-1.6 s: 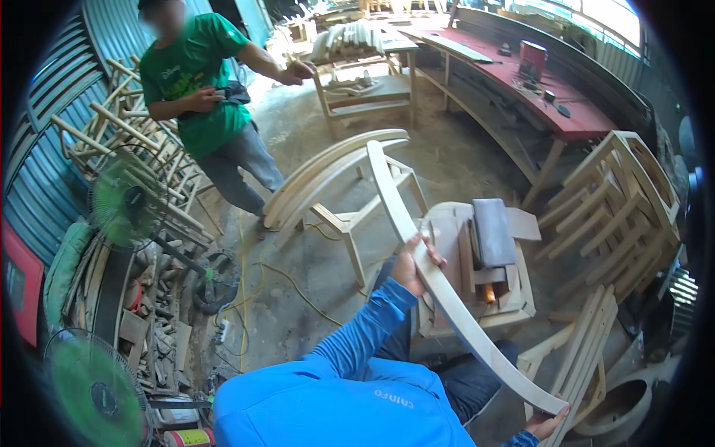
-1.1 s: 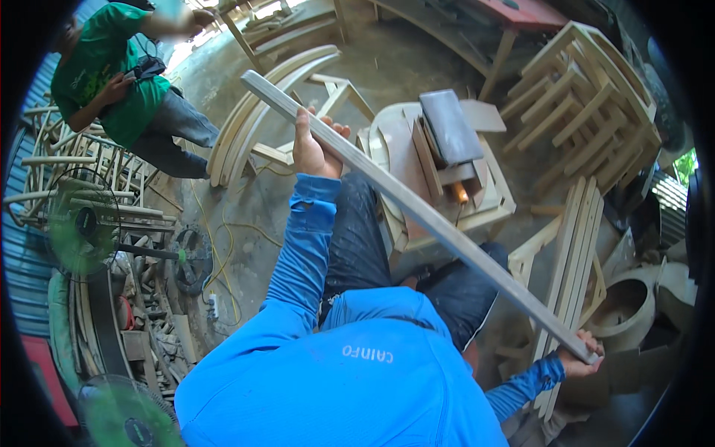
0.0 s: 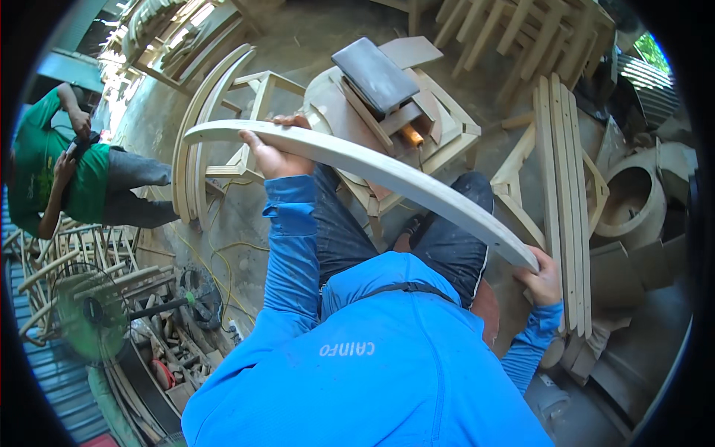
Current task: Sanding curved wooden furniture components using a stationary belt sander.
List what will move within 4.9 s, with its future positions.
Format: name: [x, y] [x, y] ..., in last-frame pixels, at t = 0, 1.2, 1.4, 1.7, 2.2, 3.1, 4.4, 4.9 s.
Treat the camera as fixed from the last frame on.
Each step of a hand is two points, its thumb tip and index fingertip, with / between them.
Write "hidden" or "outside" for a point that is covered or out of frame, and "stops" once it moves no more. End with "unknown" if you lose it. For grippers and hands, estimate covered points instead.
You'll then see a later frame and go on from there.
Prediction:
curved wooden slat: [374, 168] [400, 195] [399, 201] [366, 193] [422, 158] [527, 168] [562, 185] [554, 156]
curved wooden slat: [210, 117] [210, 117] [210, 117] [210, 117] [210, 117] [210, 117] [210, 117] [201, 138]
left hand: [236, 139]/[269, 124] [241, 146]/[262, 153] [242, 145]/[263, 149] [257, 138]/[275, 145] [345, 96]/[355, 86] [344, 131]/[332, 112] [264, 213]/[254, 209] [216, 206]/[200, 205]
right hand: [516, 269]/[520, 249] [555, 233]/[535, 214] [551, 232]/[533, 218] [548, 231]/[535, 217] [505, 310]/[503, 292] [532, 295]/[545, 276] [555, 235]/[573, 223] [537, 251]/[548, 231]

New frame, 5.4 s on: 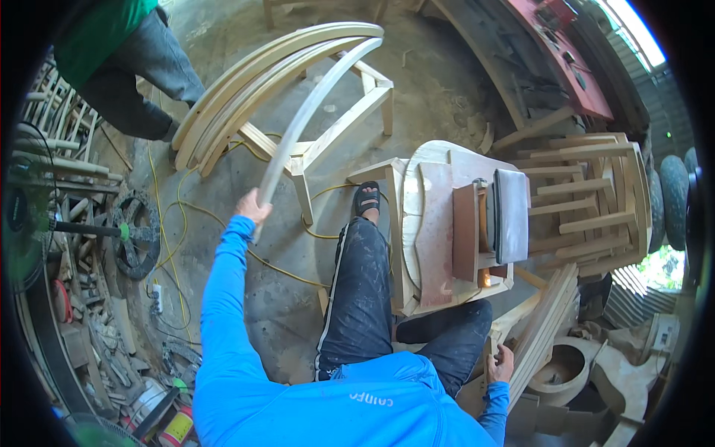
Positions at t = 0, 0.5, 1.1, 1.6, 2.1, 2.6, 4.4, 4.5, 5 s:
curved wooden slat: [299, 121] [384, 143] [509, 313] [468, 356] [482, 342] [485, 336] [493, 305] [495, 309] [488, 226]
left hand: [272, 207]/[261, 191] [402, 285]/[391, 246] [516, 336]/[513, 326] [486, 244]/[489, 204] [499, 237]/[501, 204] [494, 232]/[499, 197] [501, 255]/[507, 221] [500, 267]/[507, 233] [505, 166]/[504, 134]
right hand: [490, 357]/[500, 346] [483, 354]/[503, 336] [470, 379]/[488, 368] [470, 403]/[477, 400] [474, 403]/[489, 394] [472, 404]/[488, 389] [479, 376]/[495, 358] [477, 383]/[493, 366] [495, 310]/[511, 286]

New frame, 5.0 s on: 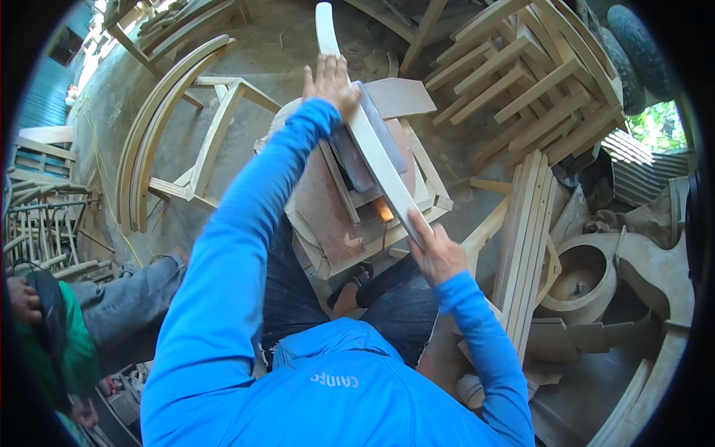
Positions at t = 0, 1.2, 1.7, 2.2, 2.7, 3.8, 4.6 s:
curved wooden slat: [374, 154] [365, 135] [397, 197] [370, 119] [347, 69] [400, 202] [347, 77]
left hand: [357, 85]/[340, 56] [355, 68]/[338, 42] unknown
right hand: [412, 244]/[414, 210] [429, 275]/[443, 242] [435, 313]/[445, 292] [408, 238]/[403, 213] [377, 159]/[367, 132] [437, 325]/[434, 308] [381, 166]/[371, 141]

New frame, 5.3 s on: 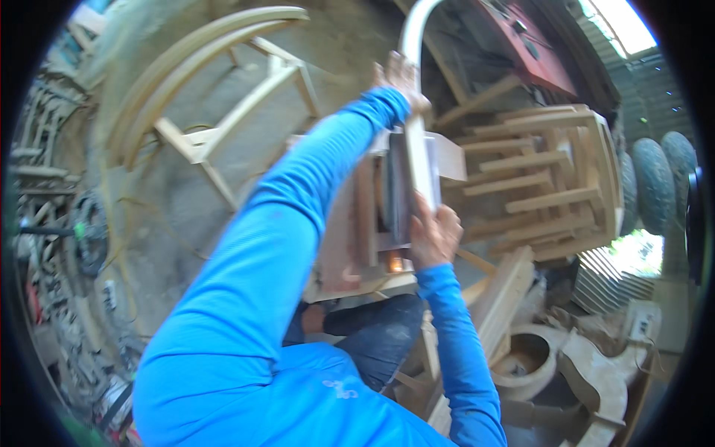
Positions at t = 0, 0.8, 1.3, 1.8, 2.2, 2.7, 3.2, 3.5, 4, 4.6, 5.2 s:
curved wooden slat: [413, 125] [398, 288] [397, 275] [406, 183] [411, 145] [405, 269] [404, 258] [408, 246] [407, 286] [391, 208] [373, 118]
left hand: [419, 99]/[409, 62] [423, 212]/[421, 164] [418, 203]/[417, 155] [415, 74]/[411, 44] [411, 79]/[401, 45] [420, 296]/[425, 249] [412, 254]/[420, 206] [416, 150]/[414, 106] [420, 245]/[423, 200] [396, 91]/[411, 65] [379, 44]/[380, 23]
right hand: [416, 221]/[418, 193] [409, 420]/[418, 408] [423, 425]/[432, 415] [438, 352]/[449, 339] [436, 275]/[449, 262] [425, 398]/[434, 388] [431, 385]/[442, 372] [414, 332]/[434, 320] [409, 395]/[426, 379] [401, 307]/[426, 289] [392, 187]/[418, 177]

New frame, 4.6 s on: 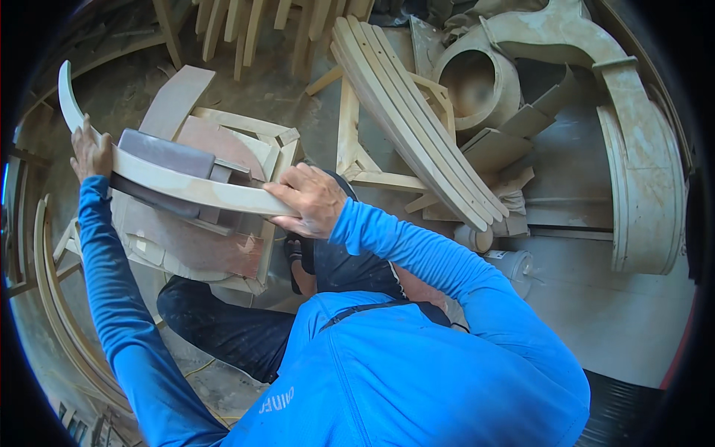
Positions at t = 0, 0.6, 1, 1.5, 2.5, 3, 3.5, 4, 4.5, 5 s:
curved wooden slat: [394, 136] [394, 136] [394, 136] [394, 136] [396, 142] [392, 141] [438, 157] [435, 160] [436, 169] [432, 173]
curved wooden slat: [184, 187] [117, 167] [114, 169] [214, 232] [211, 306] [212, 335] [222, 319] [222, 313] stops
left hand: [101, 136]/[84, 117] [73, 132]/[58, 127] [82, 156]/[63, 152] [155, 205]/[117, 207] [115, 325]/[113, 321] [125, 343]/[131, 339] [124, 335]/[129, 335] [127, 324]/[131, 327] stops
right hand: [279, 223]/[266, 189] [154, 189]/[153, 156] [162, 197]/[161, 166] [325, 276]/[314, 252] [452, 219]/[466, 204] [448, 217]/[457, 204] [436, 236]/[433, 233] [452, 235]/[437, 240] [447, 243]/[436, 240] [444, 233]/[428, 237]

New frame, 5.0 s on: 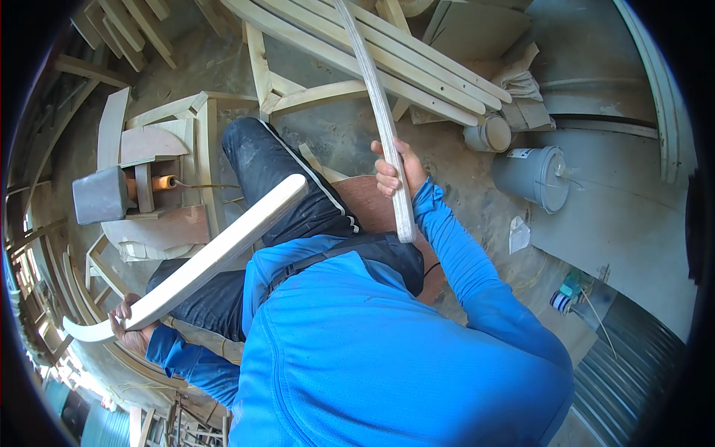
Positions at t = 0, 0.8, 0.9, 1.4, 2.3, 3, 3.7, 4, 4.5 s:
curved wooden slat: [366, 69] [371, 29] [356, 25] [308, 61] [261, 70] stops
curved wooden slat: [184, 282] [182, 289] [180, 290] [183, 286] [142, 222] [134, 170] [163, 165] [154, 154] [89, 166]
left hand: [108, 312]/[113, 315] [115, 313]/[123, 317] [117, 314]/[125, 318] [116, 304]/[122, 307] [143, 207]/[150, 198] [94, 176]/[83, 171] [129, 175]/[104, 173] [121, 173]/[99, 171] [81, 180]/[81, 176]
right hand: [397, 138]/[374, 148] [400, 151]/[409, 138] [414, 152]/[424, 137] [412, 139]/[422, 117] [290, 189]/[273, 167] [253, 168]/[238, 147] [324, 160]/[308, 142] [339, 167]/[328, 141] [106, 183]/[78, 177]

